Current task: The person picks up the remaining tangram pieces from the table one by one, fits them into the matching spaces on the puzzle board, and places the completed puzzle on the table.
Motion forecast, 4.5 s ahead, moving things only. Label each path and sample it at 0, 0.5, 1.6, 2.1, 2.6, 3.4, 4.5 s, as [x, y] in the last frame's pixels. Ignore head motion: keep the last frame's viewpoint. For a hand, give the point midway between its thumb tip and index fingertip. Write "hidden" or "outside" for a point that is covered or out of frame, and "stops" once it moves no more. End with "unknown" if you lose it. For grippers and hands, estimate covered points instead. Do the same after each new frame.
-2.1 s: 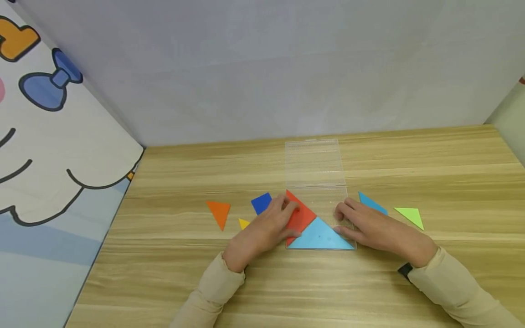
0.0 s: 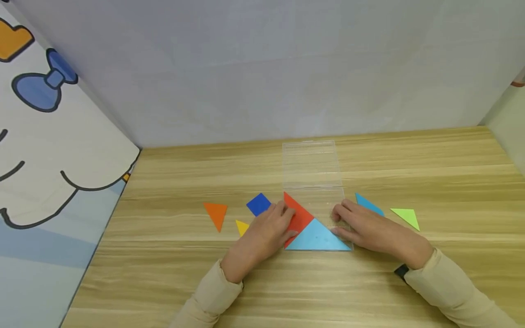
left hand: [289, 222] [295, 231] stops
right hand: [327, 224] [327, 225] [341, 213] [347, 207] [353, 204] [357, 205] [357, 208]

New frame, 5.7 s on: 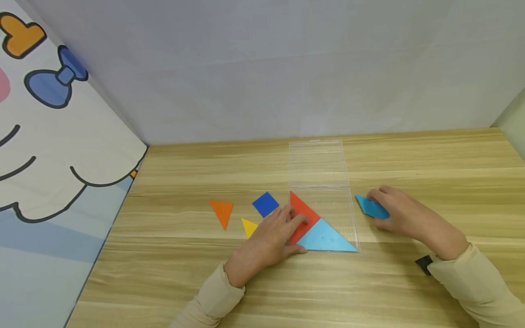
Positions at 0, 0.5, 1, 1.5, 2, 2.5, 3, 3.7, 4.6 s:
blue parallelogram tangram piece: [374, 209] [368, 204] [361, 201] [353, 201] [346, 202] [337, 202] [330, 202] [321, 202] [315, 199]
right hand: [362, 207] [354, 201] [348, 199] [341, 199] [335, 200] [327, 202] [321, 201] [313, 201] [310, 201]

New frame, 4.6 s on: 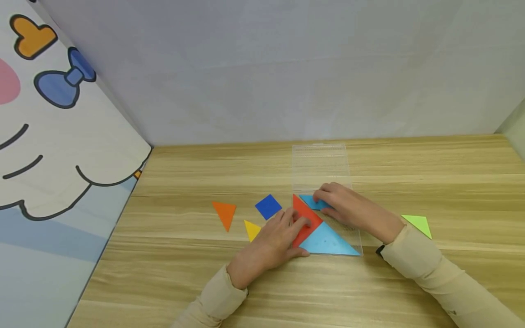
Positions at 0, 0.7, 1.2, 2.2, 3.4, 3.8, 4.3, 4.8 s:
right hand: [312, 204] [311, 202] [311, 202] [308, 200] [308, 199] [309, 198] [314, 197] [323, 200]

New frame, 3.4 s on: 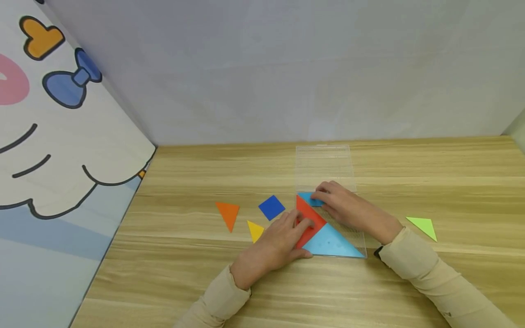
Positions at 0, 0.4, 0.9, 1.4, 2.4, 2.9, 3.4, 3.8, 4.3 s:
left hand: [306, 236] [306, 237] [306, 237] [306, 236] [306, 236] [306, 237] [306, 236] [302, 234] [293, 231]
right hand: [311, 200] [313, 199] [318, 198] [327, 201] [341, 209] [346, 213] stops

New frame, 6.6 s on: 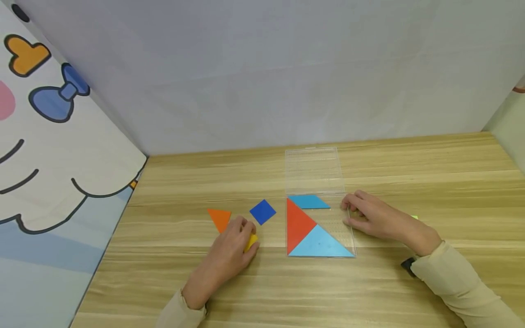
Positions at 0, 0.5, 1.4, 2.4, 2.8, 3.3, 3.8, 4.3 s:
small yellow triangle tangram piece: [251, 241] [252, 241] [250, 238] [254, 236] [256, 237] [260, 236] [266, 234] [274, 230]
left hand: [253, 234] [254, 236] [250, 232] [250, 235] [251, 235] [255, 232] [260, 233] [268, 228]

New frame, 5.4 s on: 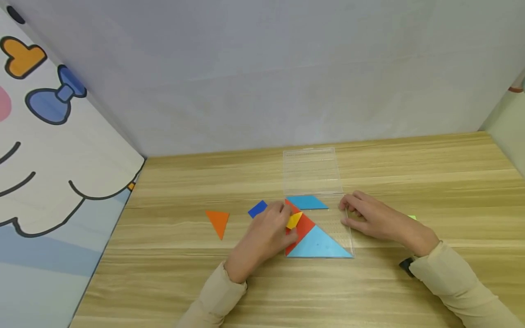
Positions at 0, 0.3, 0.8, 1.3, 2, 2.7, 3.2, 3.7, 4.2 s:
small yellow triangle tangram piece: [293, 220] [297, 221] [303, 219] [308, 219] [314, 219] [319, 216] stops
left hand: [287, 220] [292, 218] [296, 218] [301, 218] [304, 219] [310, 218] stops

